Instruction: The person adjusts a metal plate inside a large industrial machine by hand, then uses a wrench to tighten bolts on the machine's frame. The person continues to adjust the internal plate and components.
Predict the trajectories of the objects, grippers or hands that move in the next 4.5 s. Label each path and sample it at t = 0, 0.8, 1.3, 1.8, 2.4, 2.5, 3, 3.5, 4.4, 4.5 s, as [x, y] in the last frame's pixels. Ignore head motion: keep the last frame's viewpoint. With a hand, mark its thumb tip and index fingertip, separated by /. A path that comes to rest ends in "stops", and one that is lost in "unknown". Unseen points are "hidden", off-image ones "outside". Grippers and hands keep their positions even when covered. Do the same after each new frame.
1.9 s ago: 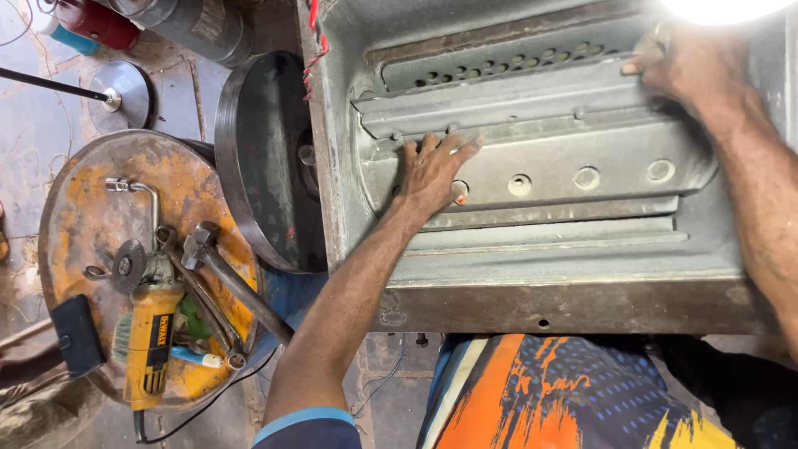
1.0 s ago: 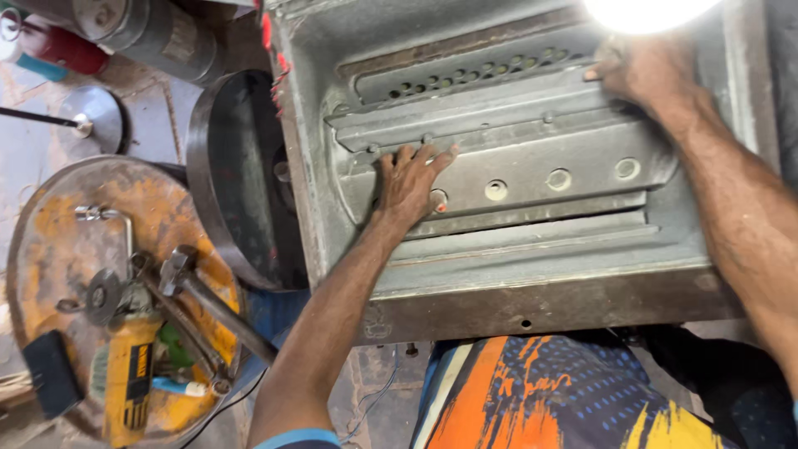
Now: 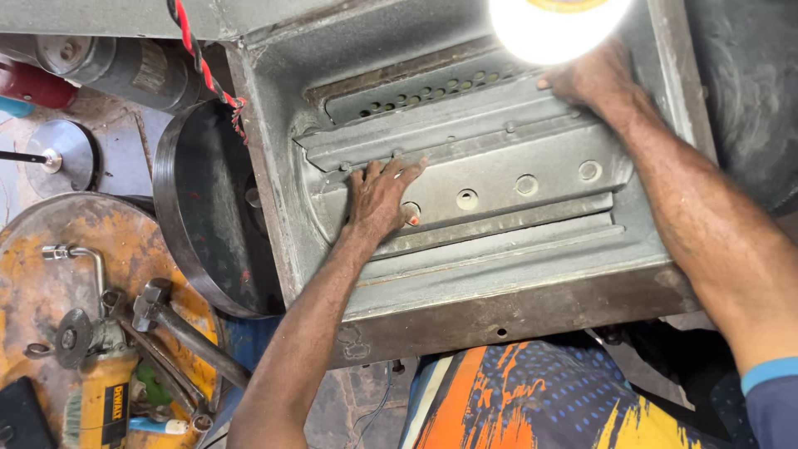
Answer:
left hand: [412, 222]/[421, 165] [410, 218]/[420, 164] [409, 216]/[421, 162] [409, 220]/[419, 166] [411, 218]/[421, 162] [410, 219]/[421, 162] [401, 202]/[421, 159] [550, 198]/[551, 150] [602, 406]/[619, 380] [584, 400]/[603, 385]
right hand: [536, 83]/[561, 38] [546, 85]/[565, 57] [546, 81]/[561, 55] [542, 79]/[555, 45] [544, 81]/[559, 54] [543, 81]/[558, 61] [534, 87]/[538, 65] [539, 153]/[514, 145] [668, 380]/[661, 358] [631, 357]/[630, 339]

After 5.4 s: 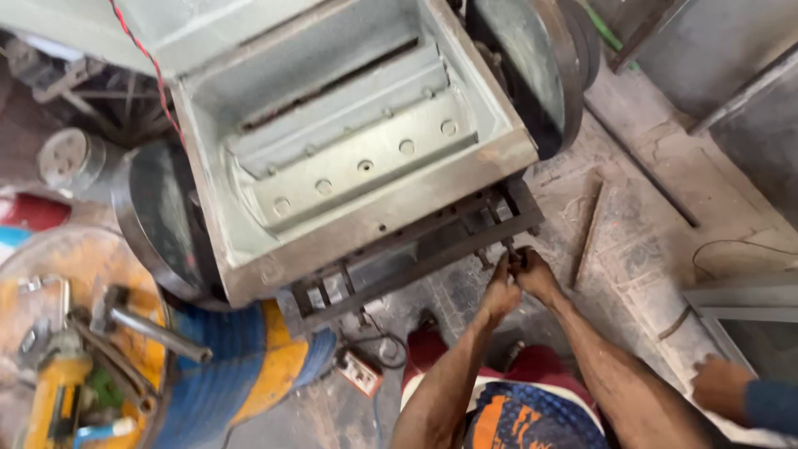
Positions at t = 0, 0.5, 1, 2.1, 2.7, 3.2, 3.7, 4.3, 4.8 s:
long offset ring wrench: [515, 262] [555, 286] [560, 260] [540, 223] [561, 207] [585, 200] [590, 208] [579, 230] [601, 228]
dark steel adjusting bolt: [510, 248] [510, 248] [510, 248] [514, 220] [502, 212] [519, 209] [521, 229] [506, 246] [520, 249]
left hand: [521, 281]/[506, 252] [543, 269]/[530, 253] [545, 246]/[530, 242] [529, 219]/[504, 217] [511, 210]/[498, 214] [517, 208]/[508, 214] [584, 212]/[593, 206] [589, 230]/[602, 220] [606, 226]/[619, 215]
right hand: [509, 256]/[513, 249] [534, 261]/[537, 259] [551, 253]/[535, 249] [534, 250]/[529, 242] [573, 215]/[578, 216] [603, 206]/[618, 200] [614, 196]/[634, 206] [630, 229]/[633, 241] [630, 227]/[635, 238]

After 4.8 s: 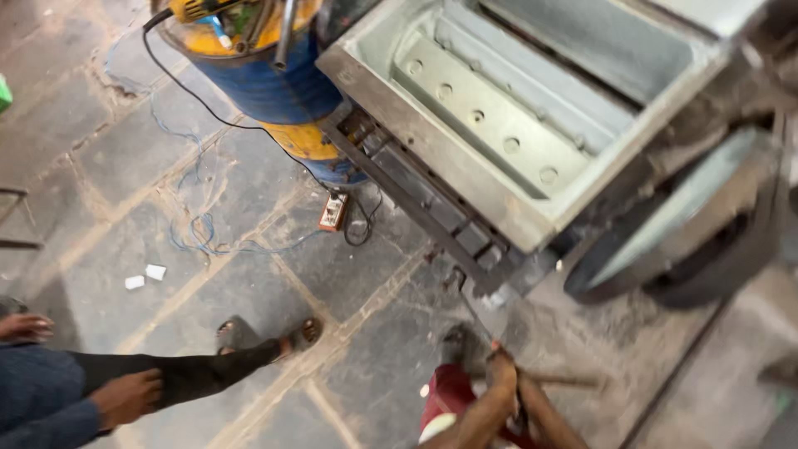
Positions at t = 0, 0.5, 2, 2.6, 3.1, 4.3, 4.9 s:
long offset ring wrench: [491, 339] [495, 338] [487, 281] [471, 270] [474, 291] [468, 299] [481, 317]
dark steel adjusting bolt: [453, 277] hidden [468, 261] hidden hidden [465, 255] [467, 256]
left hand: [502, 351]/[521, 362] [501, 347]/[518, 357] [419, 251]/[413, 224] [475, 254]/[468, 242] [469, 248]/[467, 250] [452, 257]/[460, 255] [456, 271]/[464, 259]
right hand: [507, 372]/[499, 379] [505, 363]/[499, 368] [474, 280]/[473, 281] [453, 289]/[459, 268] [453, 294]/[458, 280] [467, 299]/[470, 292] [473, 315]/[476, 307]

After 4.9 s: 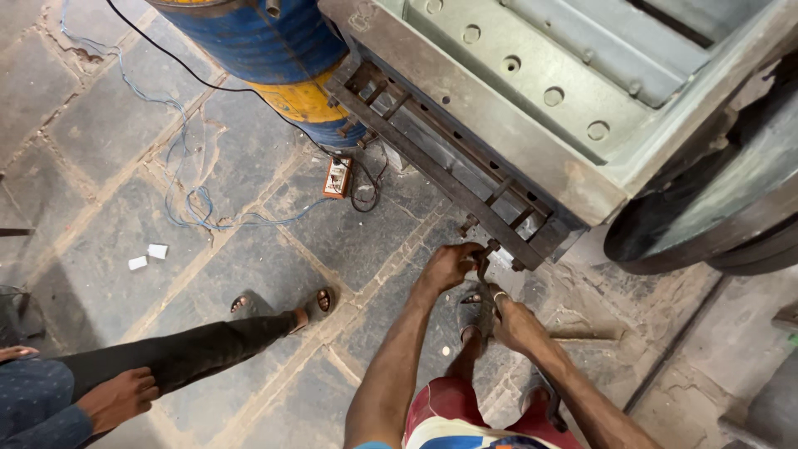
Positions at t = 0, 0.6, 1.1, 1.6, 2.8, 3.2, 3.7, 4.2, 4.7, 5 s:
long offset ring wrench: [505, 318] [515, 320] [510, 330] [495, 318] [483, 295] [482, 284] [491, 294] [481, 302] [490, 311] [457, 267]
dark steel adjusting bolt: [489, 249] [489, 248] [489, 251] [486, 247] [456, 236] [453, 219] [459, 231] [453, 246] [471, 239] [459, 228]
left hand: [475, 266]/[484, 251] [472, 260]/[480, 255] [477, 260]/[482, 253] [499, 304]/[494, 299] [485, 263]/[493, 274] [494, 276]/[503, 282] [499, 289]/[505, 296] [496, 296]/[499, 300] [461, 255]/[456, 238] [447, 244]/[446, 229]
right hand: [496, 315]/[498, 306] [521, 336]/[518, 322] [518, 352]/[530, 355] [506, 363]/[508, 361] [485, 366]/[491, 341] [505, 415]/[518, 385] [493, 375]/[507, 352] [522, 374]/[520, 336] [501, 336]/[504, 329] [455, 274]/[458, 268]

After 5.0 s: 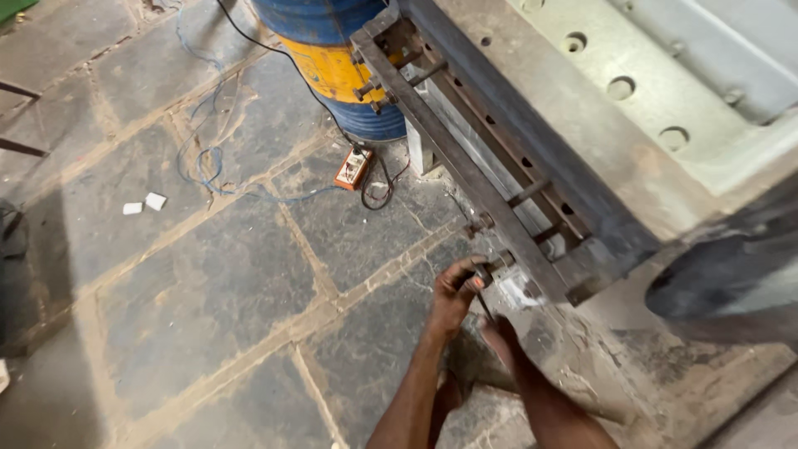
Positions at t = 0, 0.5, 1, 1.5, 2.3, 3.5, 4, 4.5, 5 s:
long offset ring wrench: [487, 311] [474, 299] [549, 378] [568, 403] [547, 417] [520, 382] [528, 391] [540, 401] [541, 399]
dark steel adjusting bolt: [496, 263] [505, 277] [526, 289] [532, 288] [530, 293] [517, 280] [516, 275] [528, 280] [529, 281]
left hand: [483, 279]/[483, 261] [474, 278]/[491, 270] [497, 298]/[515, 293] [499, 295]/[515, 290] [488, 301]/[508, 300] [498, 315]/[502, 281] [493, 301]/[496, 272] [502, 285]/[516, 279] [489, 286]/[507, 286]
right hand: [480, 319]/[484, 312] [458, 299]/[451, 298] [569, 419]/[575, 425] outside outside [524, 420]/[527, 416] outside outside/[552, 435] outside

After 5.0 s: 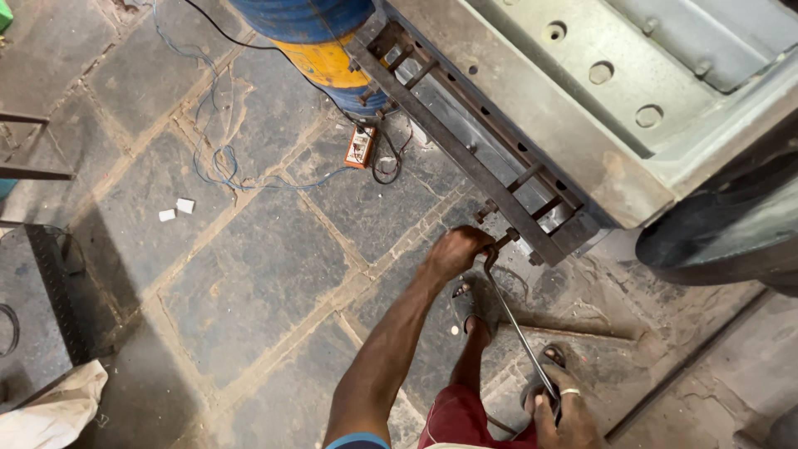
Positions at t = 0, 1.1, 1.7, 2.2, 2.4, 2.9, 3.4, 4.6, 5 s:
grey metal rotor with blade plate: [592, 27] [592, 27] [592, 27] [592, 27] [592, 27] [592, 27] [592, 27] [592, 27] [535, 36]
long offset ring wrench: [521, 337] [500, 300] [490, 293] [495, 300] [494, 305] [485, 323] [449, 302] [454, 92] [454, 92]
dark steel adjusting bolt: [504, 241] [492, 251] [495, 234] [483, 222] [473, 227] [464, 237] [438, 225] hidden hidden
left hand: [474, 246]/[490, 245] [472, 259]/[483, 259] [472, 245]/[477, 238] [448, 233]/[453, 219] [455, 241]/[461, 227] [455, 245]/[465, 241] [433, 242]/[445, 241] outside outside
right hand: [545, 400]/[552, 373] [502, 317]/[512, 323] [502, 323]/[504, 320] [523, 342]/[520, 334] [531, 359]/[534, 350] [517, 370]/[529, 365] [477, 359]/[489, 353] outside outside

